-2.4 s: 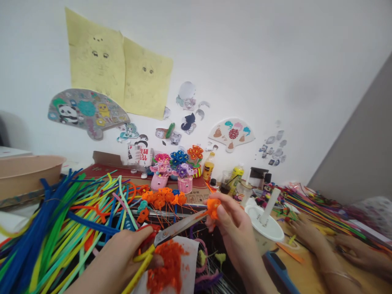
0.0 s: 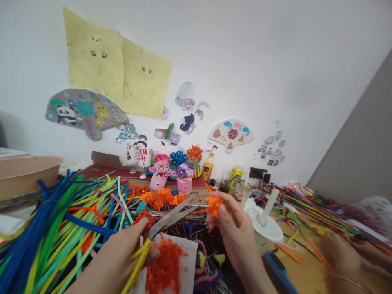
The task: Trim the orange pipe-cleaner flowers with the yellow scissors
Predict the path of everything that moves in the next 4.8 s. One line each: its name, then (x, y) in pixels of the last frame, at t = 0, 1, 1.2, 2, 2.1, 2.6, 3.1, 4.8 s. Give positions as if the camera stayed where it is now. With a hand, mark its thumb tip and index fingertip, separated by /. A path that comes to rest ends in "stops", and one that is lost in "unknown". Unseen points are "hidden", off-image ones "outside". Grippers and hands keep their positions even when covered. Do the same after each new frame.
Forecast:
scissors with yellow and red handles: (152, 234) (158, 243) (158, 243) (156, 236) (156, 237) (157, 241) stops
left hand: (156, 246)/(153, 244) (162, 256)/(154, 260) (163, 258)/(154, 261) (154, 253)/(150, 252) (155, 253)/(150, 254) (156, 256)/(151, 262) (159, 258)/(149, 265) (161, 263)/(145, 263)
right hand: (220, 206)/(213, 196) (220, 207)/(214, 198) (221, 207)/(214, 198) (222, 204)/(215, 196) (222, 204)/(215, 196) (222, 204)/(215, 196) (223, 205)/(215, 196) (227, 204)/(219, 195)

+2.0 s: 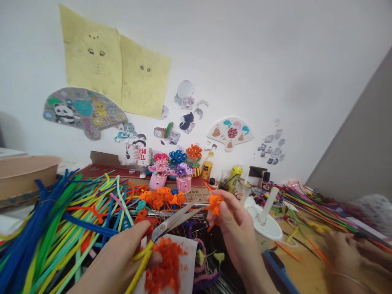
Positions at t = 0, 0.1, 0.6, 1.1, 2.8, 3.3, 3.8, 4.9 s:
scissors with yellow and red handles: (155, 235) (155, 237) (156, 241) (156, 241) (157, 243) (153, 231) (156, 238) (152, 232)
left hand: (153, 252)/(149, 252) (154, 252)/(149, 253) (155, 256)/(150, 261) (158, 257)/(148, 264) (161, 262)/(144, 263) (151, 246)/(147, 246) (156, 255)/(148, 257) (149, 246)/(147, 242)
right hand: (221, 203)/(214, 195) (221, 203)/(214, 195) (222, 203)/(214, 195) (222, 204)/(214, 195) (227, 203)/(218, 194) (220, 203)/(214, 194) (214, 208)/(208, 198) (214, 201)/(210, 198)

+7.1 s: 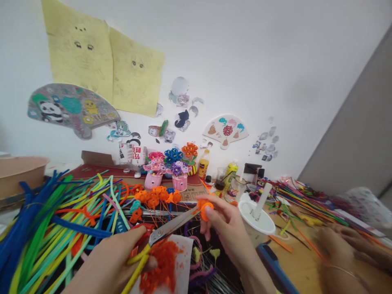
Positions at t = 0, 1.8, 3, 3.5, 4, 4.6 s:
scissors with yellow and red handles: (152, 239) (150, 237) hidden (152, 241) (147, 232) (153, 238)
left hand: (146, 254)/(145, 255) (136, 246)/(142, 248) unknown
right hand: (204, 206)/(196, 199) (205, 205)/(198, 198) (205, 207)/(197, 199) (204, 208)/(198, 200) (209, 201)/(202, 200) (207, 199)/(205, 215)

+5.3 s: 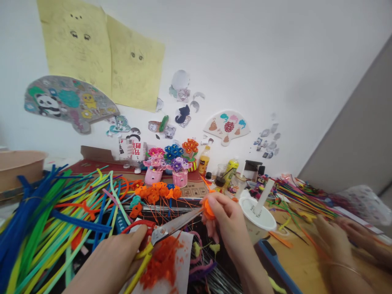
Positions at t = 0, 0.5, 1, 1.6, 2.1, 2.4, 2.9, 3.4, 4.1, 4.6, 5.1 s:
orange pipe-cleaner flower: (208, 208) (209, 205) (208, 205) (208, 205) (208, 204) (208, 204) (209, 203) (207, 204) (207, 204) (208, 200) (210, 205)
right hand: (207, 196)/(203, 207) (207, 202)/(198, 200) (205, 202)/(196, 200) (206, 201)/(196, 200) (206, 201)/(195, 200) (206, 201)/(196, 199) (207, 200)/(196, 198) (205, 201)/(195, 199) (205, 200)/(196, 198) (205, 199)/(198, 194) (209, 193)/(207, 211)

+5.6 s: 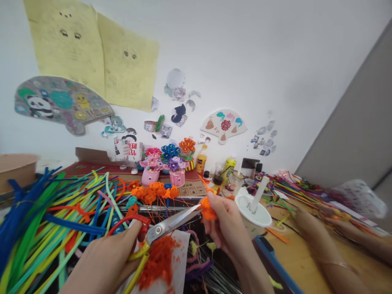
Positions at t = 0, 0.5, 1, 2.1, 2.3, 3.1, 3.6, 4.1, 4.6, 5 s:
scissors with yellow and red handles: (150, 235) (151, 237) hidden (151, 235) (151, 236) (151, 231) (136, 237) (121, 220) (135, 230) (144, 236)
orange pipe-cleaner flower: (208, 208) (208, 209) (205, 203) (203, 202) (203, 202) (205, 204) (192, 209) (195, 216) (191, 210) (201, 203)
left hand: (128, 248)/(137, 241) (126, 253)/(135, 251) unknown
right hand: (206, 193)/(208, 225) (206, 193)/(206, 224) (207, 195)/(200, 198) (205, 196)/(195, 195) (205, 196)/(195, 194) (205, 195)/(198, 199) (189, 203)/(190, 207) (194, 201)/(184, 212) (194, 197)/(186, 205) (203, 192)/(196, 196)

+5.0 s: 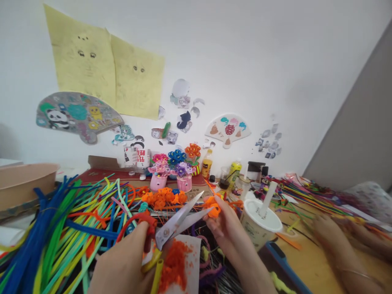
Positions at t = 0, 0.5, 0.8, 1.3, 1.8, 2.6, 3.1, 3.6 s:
left hand: (156, 242)/(147, 249) (158, 246)/(154, 254) (155, 248)/(154, 251) (150, 252)/(154, 254) (161, 253)/(158, 253) (135, 257)/(151, 256) (140, 255)/(151, 255) (154, 244)/(150, 243)
right hand: (214, 197)/(207, 201) (216, 197)/(204, 198) (217, 197)/(203, 195) (216, 198)/(201, 196) (216, 197)/(202, 198) (212, 197)/(198, 198) (213, 198)/(198, 198) (214, 194)/(202, 196)

